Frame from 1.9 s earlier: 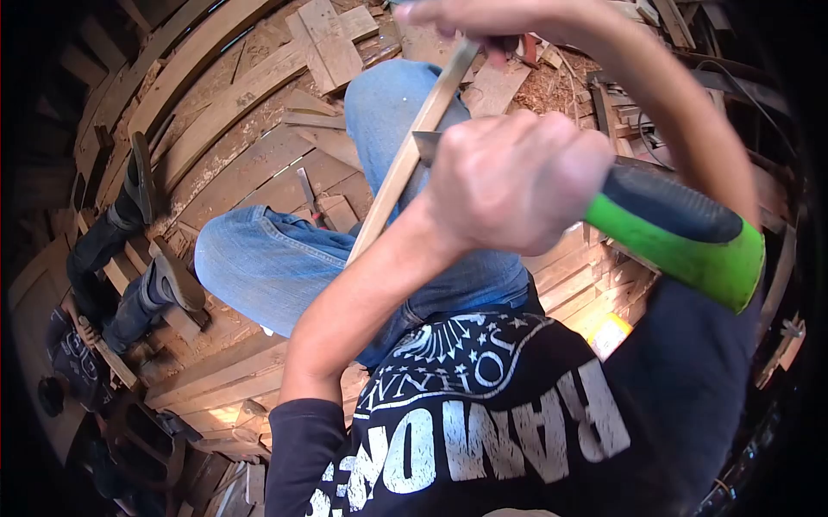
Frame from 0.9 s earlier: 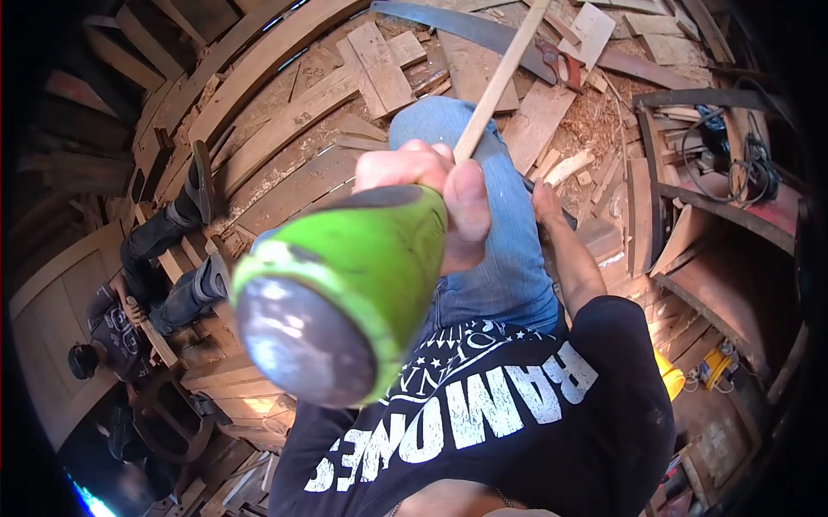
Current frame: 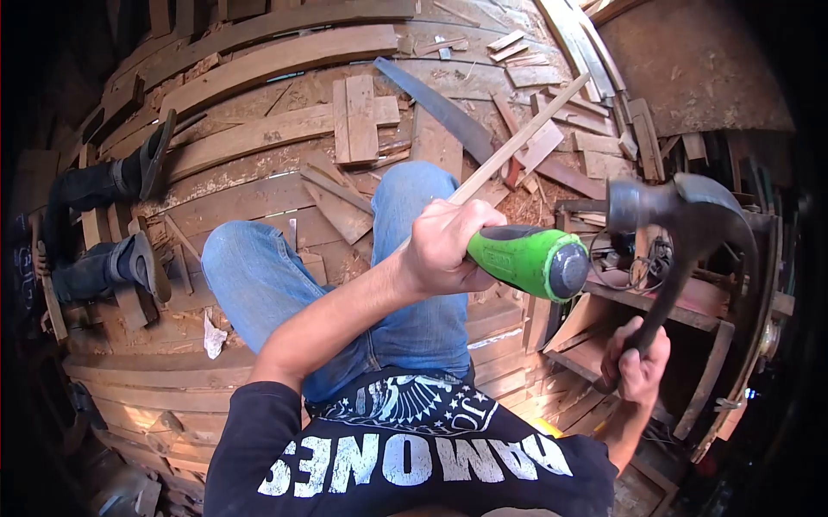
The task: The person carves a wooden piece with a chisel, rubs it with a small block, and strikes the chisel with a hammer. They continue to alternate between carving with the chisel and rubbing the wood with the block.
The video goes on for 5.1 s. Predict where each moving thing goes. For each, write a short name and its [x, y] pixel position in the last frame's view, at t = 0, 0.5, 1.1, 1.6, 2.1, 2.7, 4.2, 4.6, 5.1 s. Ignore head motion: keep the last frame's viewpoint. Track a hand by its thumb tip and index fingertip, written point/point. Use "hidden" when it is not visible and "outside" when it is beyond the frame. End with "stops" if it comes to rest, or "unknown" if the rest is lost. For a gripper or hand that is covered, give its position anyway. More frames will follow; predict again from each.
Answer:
wide chisel with green and black handle: [481, 248] [482, 256] [487, 261] [496, 276] [496, 277] [497, 293] hidden hidden hidden
steel claw hammer: [675, 274] [683, 338] [667, 346] [676, 352] [711, 383] [685, 283] hidden hidden hidden
left hand: [510, 243]/[497, 225] [515, 273]/[502, 238] [516, 276]/[508, 245] [516, 275]/[507, 265] [517, 284]/[505, 262] [513, 288]/[503, 277] unknown
right hand: [628, 354]/[616, 359] [638, 410]/[644, 395] [628, 411]/[653, 396] [634, 420]/[645, 400] [648, 434]/[658, 403] [637, 346]/[630, 350] unknown

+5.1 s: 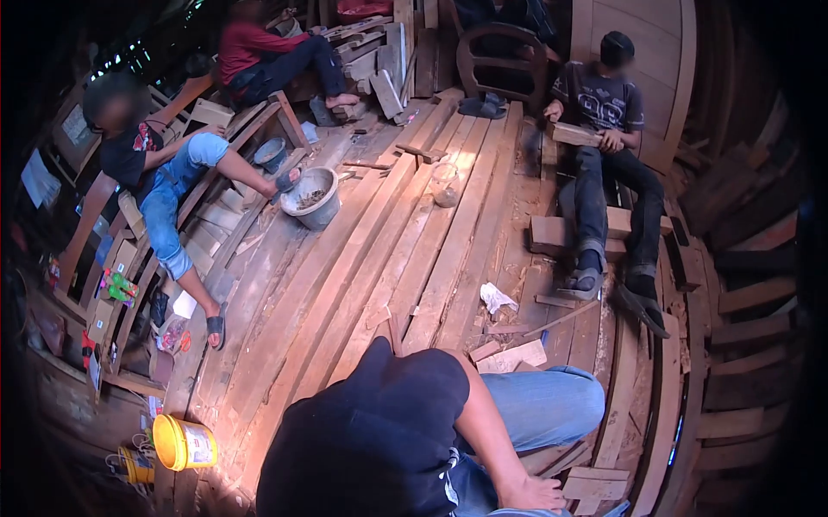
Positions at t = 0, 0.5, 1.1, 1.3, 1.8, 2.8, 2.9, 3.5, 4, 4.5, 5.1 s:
long thin wooden stick: hidden outside [608, 491] [606, 494] [604, 500] outside outside outside outside stops
left hand: outside outside/[535, 511] [591, 486]/[596, 480] [590, 491]/[595, 484] [593, 499]/[589, 498] outside outside outside outside stops
right hand: [586, 494]/[599, 491] outside outside outside outside outside outside outside outside outside outside

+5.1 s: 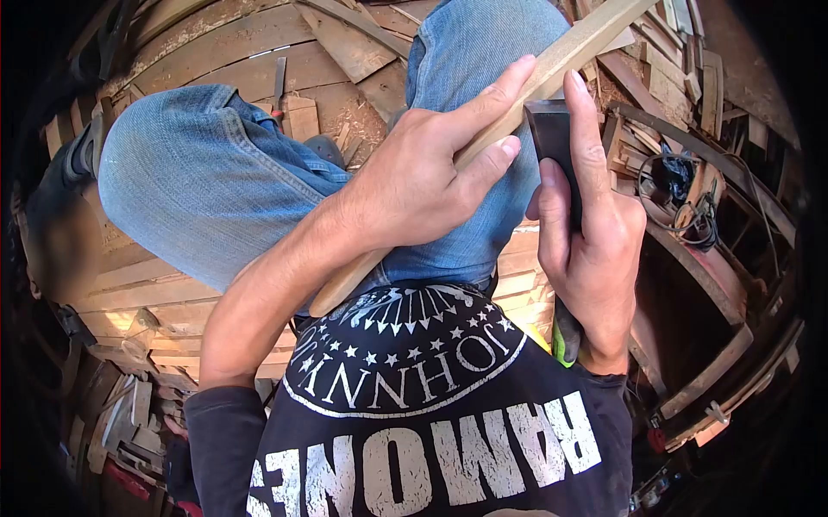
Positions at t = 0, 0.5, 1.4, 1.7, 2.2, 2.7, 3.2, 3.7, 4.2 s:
long thin wooden stick: [505, 121] [499, 127] [503, 127] [515, 127] [511, 131] [506, 140] [502, 137] [500, 132] [506, 139]
wide chisel with green and black handle: [564, 220] [563, 228] [561, 220] [528, 205] [539, 194] [550, 201] [554, 199] [552, 203] [557, 209]
left hand: [508, 149]/[519, 68] [505, 154]/[520, 72] [505, 159]/[497, 86] [507, 156]/[518, 75] [501, 160]/[521, 73] [502, 156]/[528, 75] [510, 161]/[531, 72] [506, 149]/[522, 56] [495, 156]/[516, 80]
right hand: [558, 167]/[573, 76] [552, 181]/[564, 86] [546, 174]/[538, 161] [528, 164]/[521, 152] [531, 146]/[544, 140] [529, 146]/[543, 129] [531, 136]/[547, 129] [527, 143]/[544, 139] [537, 146]/[551, 147]

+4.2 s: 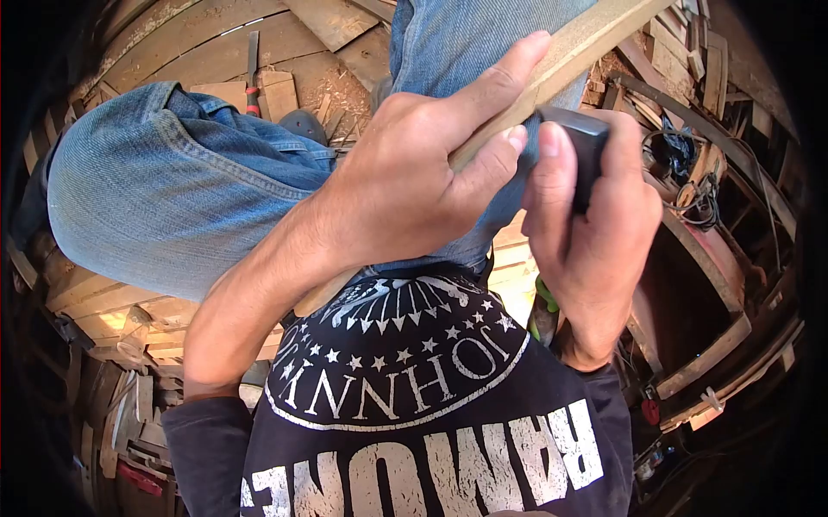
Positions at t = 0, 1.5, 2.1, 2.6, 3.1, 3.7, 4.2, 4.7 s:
long thin wooden stick: [511, 116] [521, 106] [524, 108] [527, 96] stops
left hand: [497, 136]/[523, 44] [509, 133]/[543, 43] [509, 128]/[547, 43] [506, 122]/[545, 43] [504, 116]/[546, 48] [507, 118]/[549, 47] [522, 114]/[564, 37] [510, 111]/[536, 41]
right hand: [551, 127]/[568, 129] [528, 136]/[551, 121] [544, 122]/[567, 112] [538, 123]/[563, 109] [536, 126]/[562, 113] [543, 121]/[567, 107] [547, 117]/[570, 107] [534, 126]/[558, 113]

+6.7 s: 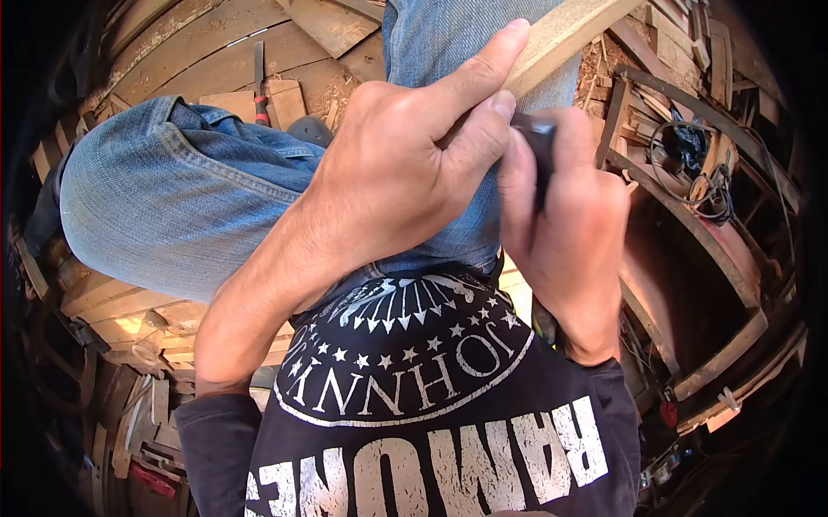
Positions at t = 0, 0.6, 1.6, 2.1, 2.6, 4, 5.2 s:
wide chisel with green and black handle: [540, 207] [574, 189] [575, 188] [568, 189] [554, 199] [571, 193] [572, 188]
right hand: [507, 134]/[529, 123] [545, 107]/[561, 92] [536, 112]/[558, 95] [527, 109]/[555, 89] [516, 129]/[542, 105] [530, 117]/[555, 99] [532, 106]/[563, 89]

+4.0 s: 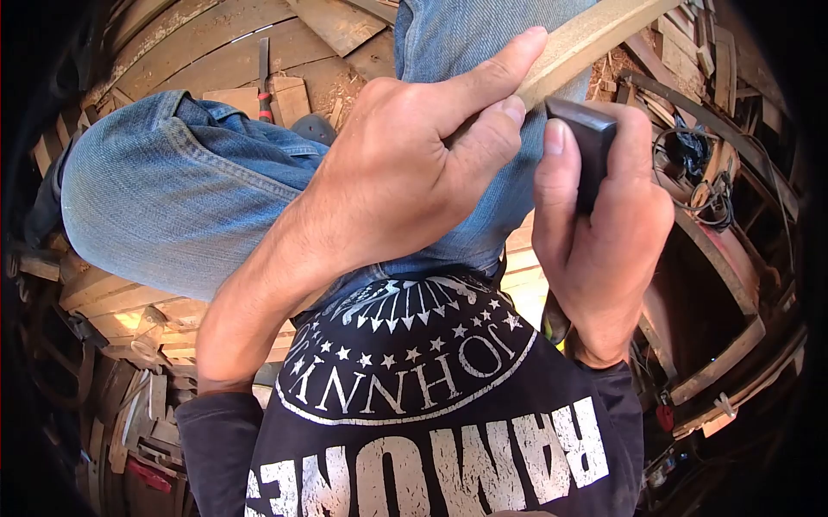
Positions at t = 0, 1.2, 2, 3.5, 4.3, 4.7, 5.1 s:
long thin wooden stick: [529, 90] [531, 91] [528, 89] [528, 80] [542, 63] [540, 69] outside
wide chisel with green and black handle: [580, 204] [581, 199] [559, 208] [637, 169] [627, 124] [625, 126] [582, 88]
left hand: [500, 113]/[517, 51] [493, 109]/[519, 42] [487, 106]/[518, 44] [512, 112]/[526, 34] [489, 96]/[525, 35] [477, 102]/[517, 42] [364, 86]/outside
right hand: [543, 127]/[567, 109] [544, 116]/[575, 100] [528, 139]/[554, 120] [607, 84]/[627, 77] [582, 14]/[615, 0] [587, 20]/[620, 7] [599, 29]/[607, 29]

